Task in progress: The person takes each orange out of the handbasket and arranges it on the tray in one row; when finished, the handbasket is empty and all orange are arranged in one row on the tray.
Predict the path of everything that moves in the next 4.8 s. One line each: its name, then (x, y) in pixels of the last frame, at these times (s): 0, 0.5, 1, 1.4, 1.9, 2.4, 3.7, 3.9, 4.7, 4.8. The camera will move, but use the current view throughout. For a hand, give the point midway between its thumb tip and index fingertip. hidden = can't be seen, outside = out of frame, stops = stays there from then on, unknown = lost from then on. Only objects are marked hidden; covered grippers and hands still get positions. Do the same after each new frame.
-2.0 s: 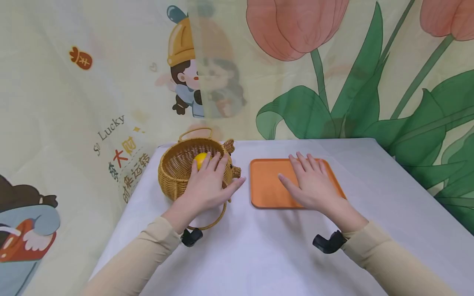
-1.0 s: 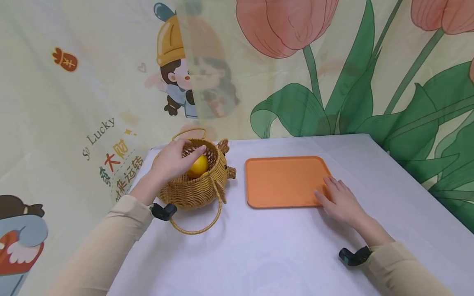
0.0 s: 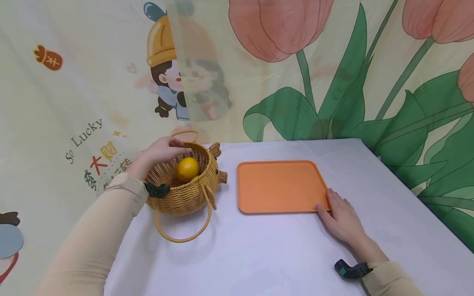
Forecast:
yellow-orange citrus fruit: (188, 169) (188, 169) (188, 169) (188, 169) (188, 169) (188, 169) (189, 166) (189, 166) (185, 162) (183, 160)
left hand: (185, 147) (185, 149) (186, 152) (188, 158) (185, 165) (190, 166) (190, 165) (190, 165) (186, 159) (185, 157)

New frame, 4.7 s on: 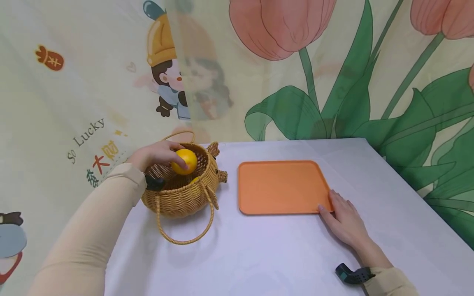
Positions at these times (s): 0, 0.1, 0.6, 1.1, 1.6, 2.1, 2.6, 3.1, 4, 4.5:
yellow-orange citrus fruit: (184, 162) (182, 161) (181, 152) (191, 145) (210, 144) (225, 145) (242, 148) (260, 152) (279, 163) (288, 169)
left hand: (186, 159) (185, 157) (183, 149) (194, 140) (212, 140) (227, 141) (244, 146) (262, 149) (281, 162) (290, 168)

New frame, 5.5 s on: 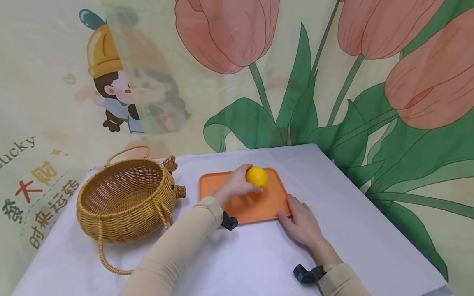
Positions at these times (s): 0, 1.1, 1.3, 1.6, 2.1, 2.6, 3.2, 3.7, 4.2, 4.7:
left hand: (256, 177) (261, 172) (261, 172) (261, 172) (261, 172) (262, 171) (260, 171) (256, 169) (254, 166) (247, 166)

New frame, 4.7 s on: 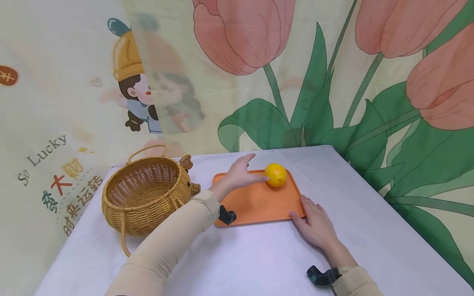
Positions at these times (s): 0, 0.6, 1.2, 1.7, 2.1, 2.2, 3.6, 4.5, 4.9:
left hand: (260, 166) (239, 163) (209, 150) (181, 150) (167, 156) (165, 156) (173, 184) (170, 191) (169, 180)

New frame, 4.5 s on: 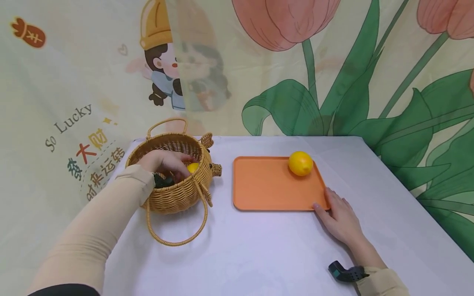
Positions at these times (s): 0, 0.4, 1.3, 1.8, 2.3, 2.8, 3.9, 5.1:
yellow-orange citrus fruit: (193, 169) (191, 163) (189, 162) (189, 162) (190, 157) (184, 155) (193, 133) (239, 144)
left hand: (193, 172) (192, 161) (192, 164) (187, 165) (191, 159) (186, 156) (196, 133) (241, 143)

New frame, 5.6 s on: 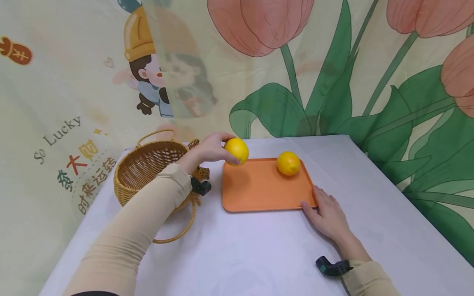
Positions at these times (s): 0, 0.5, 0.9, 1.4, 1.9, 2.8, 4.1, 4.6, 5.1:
yellow-orange citrus fruit: (236, 151) (240, 154) (241, 154) (243, 155) (245, 153) (252, 156) (246, 161) stops
left hand: (237, 150) (241, 152) (242, 153) (244, 153) (246, 152) (252, 154) (245, 158) stops

